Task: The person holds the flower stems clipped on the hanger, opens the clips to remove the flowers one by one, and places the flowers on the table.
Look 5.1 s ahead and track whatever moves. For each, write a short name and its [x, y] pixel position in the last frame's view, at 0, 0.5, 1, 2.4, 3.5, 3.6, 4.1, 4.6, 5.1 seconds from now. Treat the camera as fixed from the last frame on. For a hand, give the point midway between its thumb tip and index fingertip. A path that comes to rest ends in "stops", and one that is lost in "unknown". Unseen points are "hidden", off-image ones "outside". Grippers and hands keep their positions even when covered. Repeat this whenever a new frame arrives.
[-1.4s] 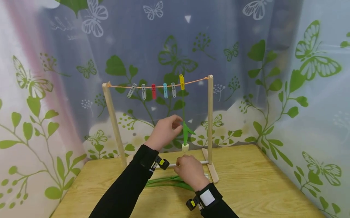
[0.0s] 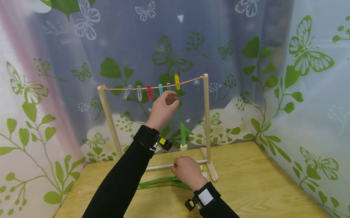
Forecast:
white tulip with green stem: [181, 122] [181, 122] [181, 122] [180, 125] [181, 126] [182, 126] [182, 127] stops
right hand: [174, 167] [174, 167] [174, 167] [174, 165] [185, 151] [186, 147] [190, 134] [191, 114] [186, 103]

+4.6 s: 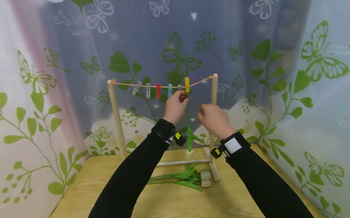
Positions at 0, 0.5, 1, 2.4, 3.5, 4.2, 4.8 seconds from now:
white tulip with green stem: [189, 127] [189, 128] [189, 129] [189, 131] [189, 130] [187, 132] [184, 135]
left hand: [188, 98] [189, 99] [189, 100] [189, 101] [188, 102] [187, 104] [184, 107]
right hand: [198, 113] [194, 102] [193, 90] [185, 86] stops

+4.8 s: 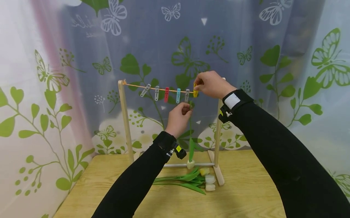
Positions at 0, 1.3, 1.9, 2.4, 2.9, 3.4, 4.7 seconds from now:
white tulip with green stem: [191, 137] [185, 139] [182, 138] [181, 134] [185, 127] [191, 117] [189, 110]
left hand: [191, 109] [184, 112] [181, 111] [177, 108] [173, 106] [166, 105] [160, 111]
right hand: [194, 89] [188, 118] [179, 132] [179, 136] [185, 130] [190, 119] [190, 110]

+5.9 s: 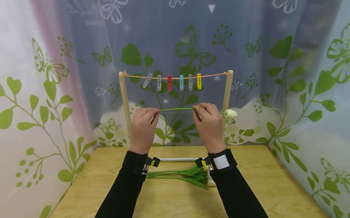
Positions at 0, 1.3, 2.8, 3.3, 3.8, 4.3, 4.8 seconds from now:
white tulip with green stem: [192, 109] [187, 121] [187, 130] [189, 133] stops
left hand: [160, 112] [158, 124] [159, 131] [159, 133] [159, 134] [159, 136] [160, 138]
right hand: [192, 108] [188, 121] [188, 129] [189, 132] stops

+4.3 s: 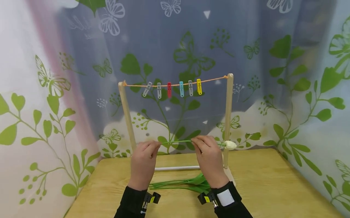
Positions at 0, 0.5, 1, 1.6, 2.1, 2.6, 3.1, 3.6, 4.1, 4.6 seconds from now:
white tulip with green stem: [191, 141] [192, 141] [191, 143] [191, 145] [191, 146] [190, 148] [191, 151] [191, 153] [191, 155] [190, 158]
left hand: [161, 144] [162, 145] [161, 146] [162, 147] [162, 149] [163, 150] [164, 153] [165, 154] [165, 157] [166, 159]
right hand: [191, 139] [192, 140] [190, 142] [190, 143] [190, 145] [191, 147] [191, 149] [191, 152] [191, 154] [191, 156]

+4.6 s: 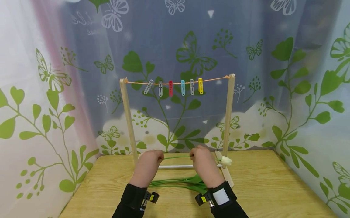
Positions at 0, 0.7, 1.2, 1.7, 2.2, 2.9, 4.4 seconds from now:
white tulip with green stem: [189, 157] [188, 160] [188, 161] [187, 165] [186, 169] [185, 173] hidden
left hand: [165, 157] [164, 159] [163, 162] [163, 166] [162, 168] [162, 172] unknown
right hand: [190, 155] [189, 158] [188, 160] [188, 162] [187, 166] [188, 170] unknown

